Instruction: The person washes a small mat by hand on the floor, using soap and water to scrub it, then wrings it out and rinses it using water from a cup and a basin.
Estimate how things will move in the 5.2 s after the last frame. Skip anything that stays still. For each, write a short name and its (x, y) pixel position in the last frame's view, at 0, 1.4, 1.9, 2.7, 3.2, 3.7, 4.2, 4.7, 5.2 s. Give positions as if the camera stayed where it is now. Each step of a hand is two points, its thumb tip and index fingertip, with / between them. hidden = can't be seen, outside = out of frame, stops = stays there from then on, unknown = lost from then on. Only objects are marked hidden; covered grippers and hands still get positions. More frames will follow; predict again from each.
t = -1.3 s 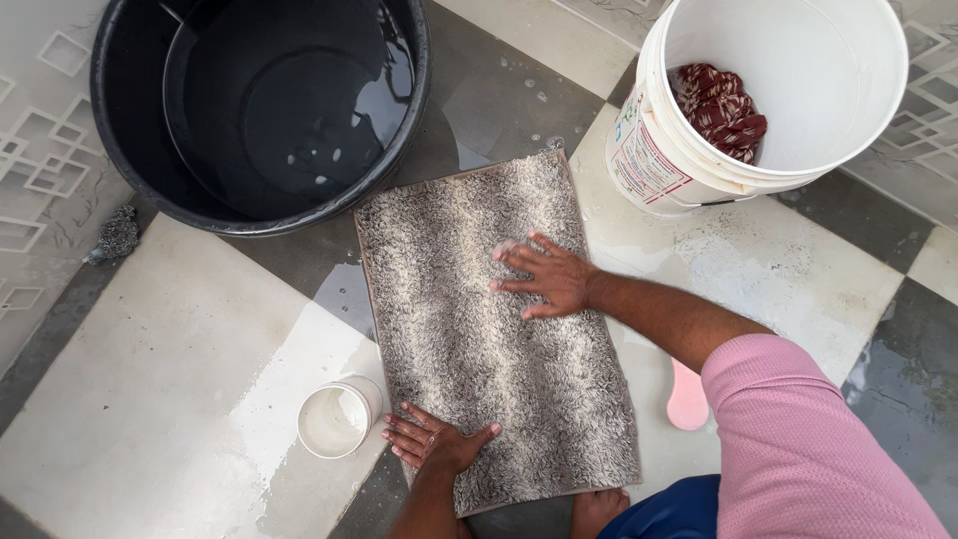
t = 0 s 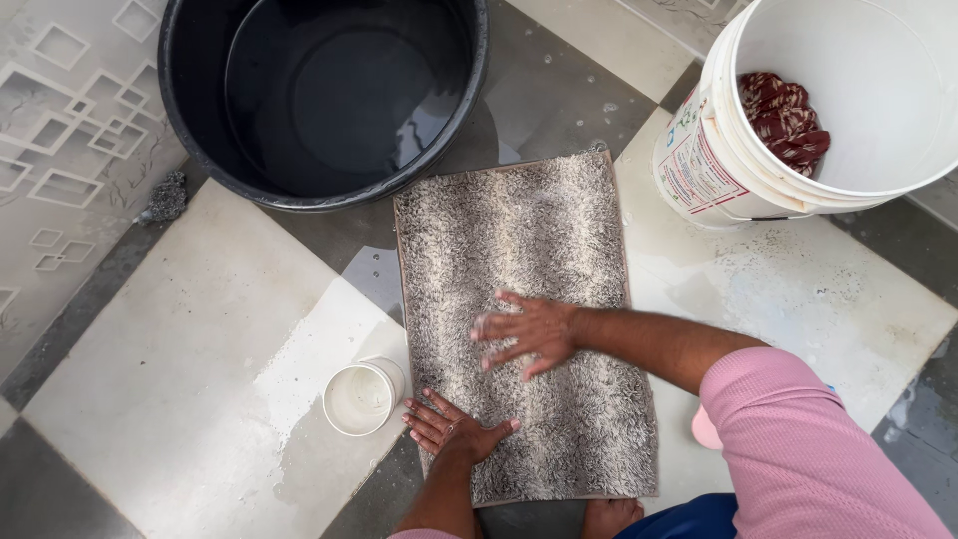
left hand: (517, 422)/(424, 392) (528, 430)/(458, 352) (529, 425)/(461, 349) (527, 428)/(454, 353) (525, 427)/(447, 356) stops
right hand: (526, 382)/(482, 362) (506, 345)/(479, 311) (542, 383)/(510, 359) (577, 270)/(571, 226) (547, 216)/(559, 168) (538, 218)/(553, 167) (540, 221)/(555, 174) (535, 248)/(537, 201) (478, 265)/(478, 216)

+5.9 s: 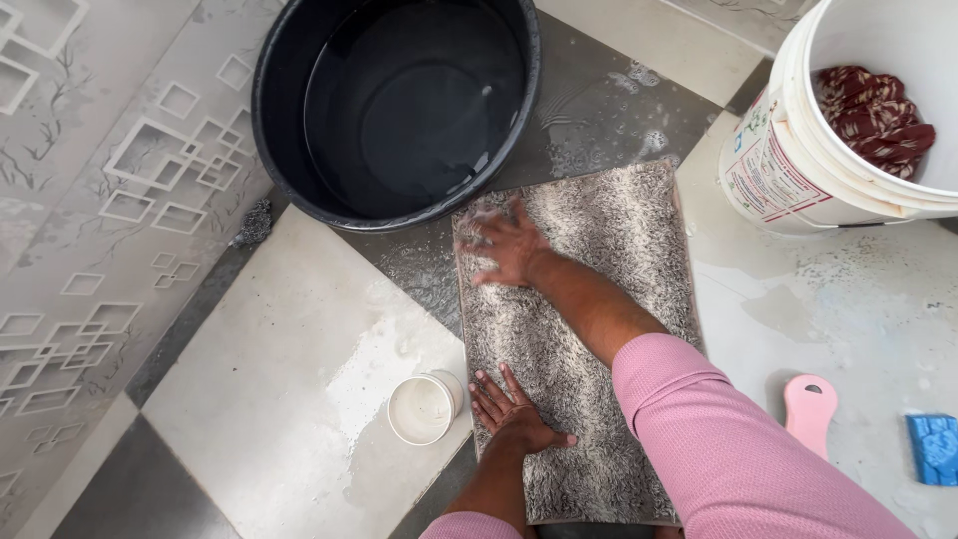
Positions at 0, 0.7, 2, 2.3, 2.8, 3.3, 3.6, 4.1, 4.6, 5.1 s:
left hand: (575, 443)/(498, 366) (572, 436)/(490, 366) (569, 438)/(524, 383) (568, 440)/(502, 367) (575, 439)/(508, 370) (569, 441)/(498, 367) (566, 438)/(499, 365) (569, 425)/(500, 360) (574, 441)/(531, 382) (575, 437)/(496, 363)
right hand: (473, 283)/(462, 243) (605, 258)/(598, 215) (574, 462)/(519, 410) (575, 454)/(523, 393) (589, 455)/(530, 412) (571, 449)/(522, 387) (571, 444)/(524, 383) (583, 470)/(521, 411) (578, 450)/(525, 410) (586, 399)/(553, 357)

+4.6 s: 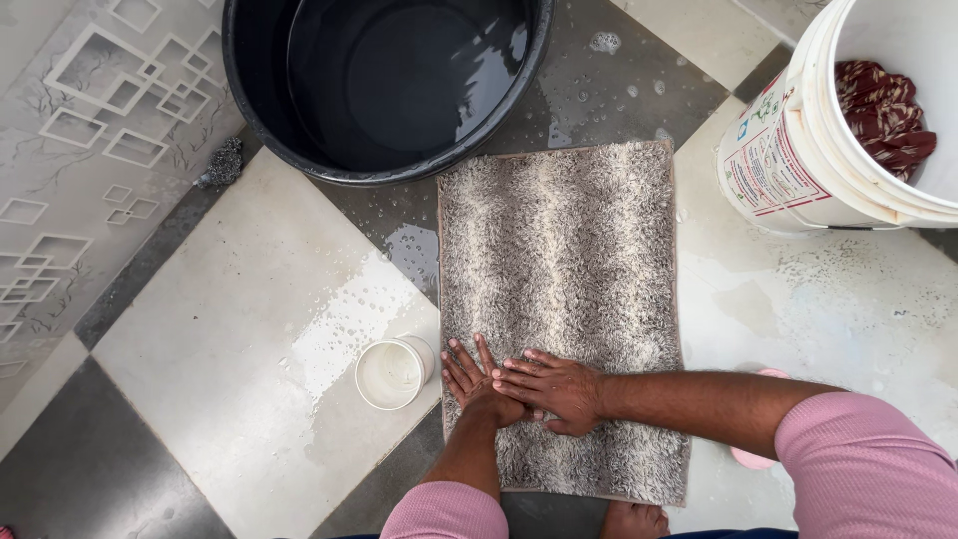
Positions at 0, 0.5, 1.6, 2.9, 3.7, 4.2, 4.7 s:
left hand: (542, 415)/(507, 354) (543, 412)/(474, 332) (543, 409)/(484, 334) (621, 369)/(553, 316) (614, 368)/(551, 311) (617, 376)/(552, 315) (618, 374)/(553, 315)
right hand: (545, 425)/(498, 381) (560, 377)/(533, 331) (554, 438)/(514, 384) (608, 329)/(605, 276) (604, 331)/(602, 280) (596, 339)/(568, 303) (576, 338)/(551, 293)

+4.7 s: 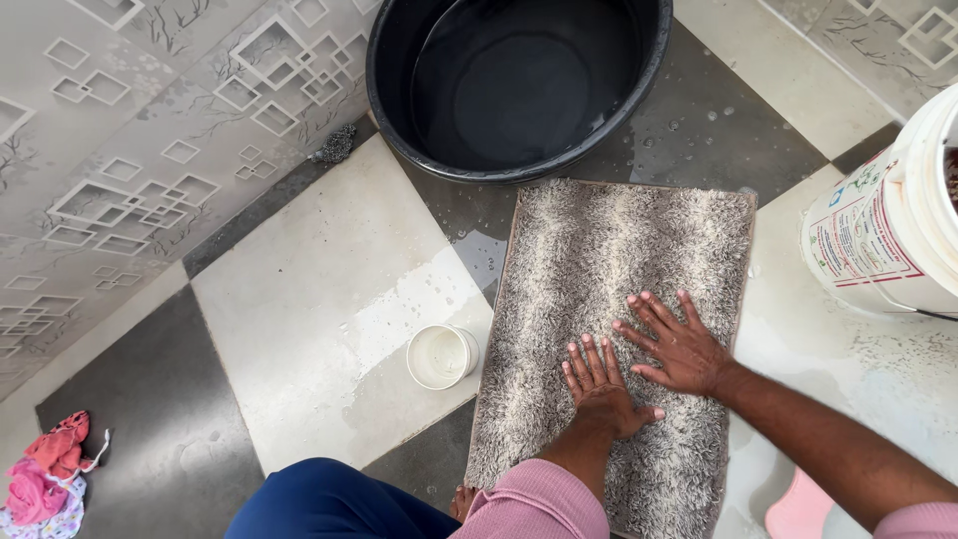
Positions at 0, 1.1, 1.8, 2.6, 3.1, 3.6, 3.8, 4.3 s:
left hand: (662, 412)/(604, 341) (590, 420)/(528, 352) (589, 414)/(526, 346) (586, 416)/(518, 346) (581, 418)/(516, 349) stops
right hand: (626, 366)/(609, 317) (543, 379)/(521, 339) (555, 366)/(535, 336) (570, 290)/(564, 253) (552, 368)/(527, 335) (545, 358)/(534, 312) (567, 364)/(542, 334) (536, 357)/(529, 308)

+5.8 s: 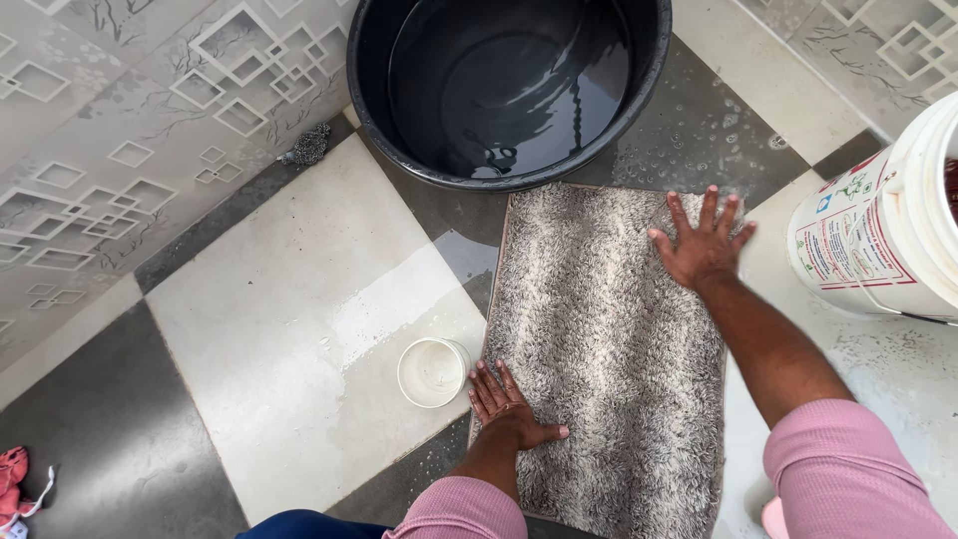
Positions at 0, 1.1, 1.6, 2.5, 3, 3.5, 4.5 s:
left hand: (568, 431)/(496, 361) (571, 431)/(500, 363) (576, 442)/(506, 365) (529, 446)/(513, 401) (559, 414)/(533, 373) (561, 396)/(523, 359) (590, 346)/(568, 311)
right hand: (651, 233)/(675, 195) (549, 360)/(528, 330) (546, 397)/(550, 358) (628, 438)/(652, 409) (552, 445)/(586, 401) (615, 360)/(652, 333) (603, 323)/(620, 286)

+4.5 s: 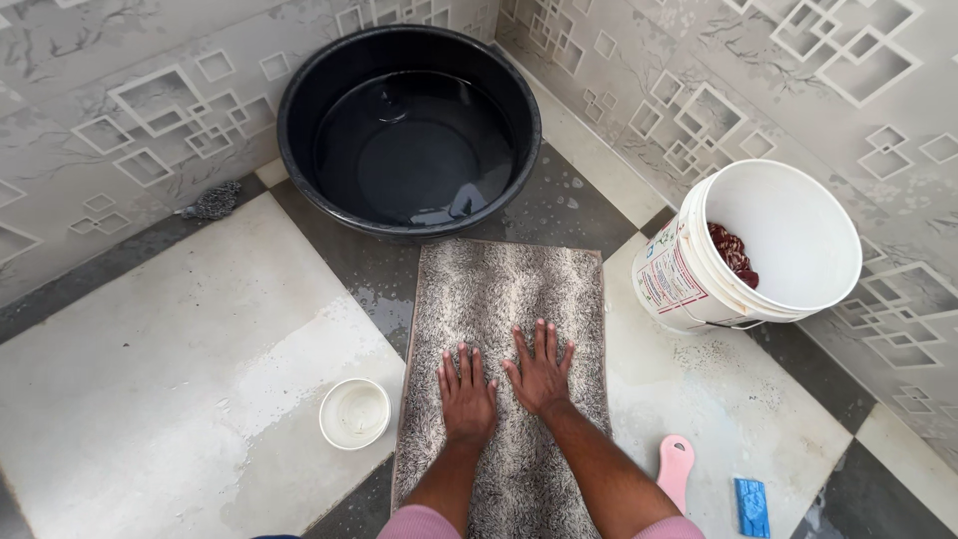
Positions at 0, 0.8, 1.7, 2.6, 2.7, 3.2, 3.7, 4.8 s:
grey and cream striped shaggy mat: (506, 389) (506, 389) (496, 375) (491, 460) (487, 469) (493, 464) (492, 466) (501, 443)
left hand: (494, 379)/(473, 349) (463, 264)/(467, 238) (456, 275)/(455, 266) (437, 484)/(435, 460) (434, 504)/(430, 476) (451, 426)/(452, 404) (436, 386)/(436, 375) (461, 469)/(456, 388)
right hand: (504, 358)/(517, 325) (540, 298)/(533, 252) (549, 276)/(549, 273) (550, 512)/(552, 501) (555, 535)/(558, 522) (533, 437)/(530, 403) (556, 407)/(549, 387) (552, 457)/(542, 403)

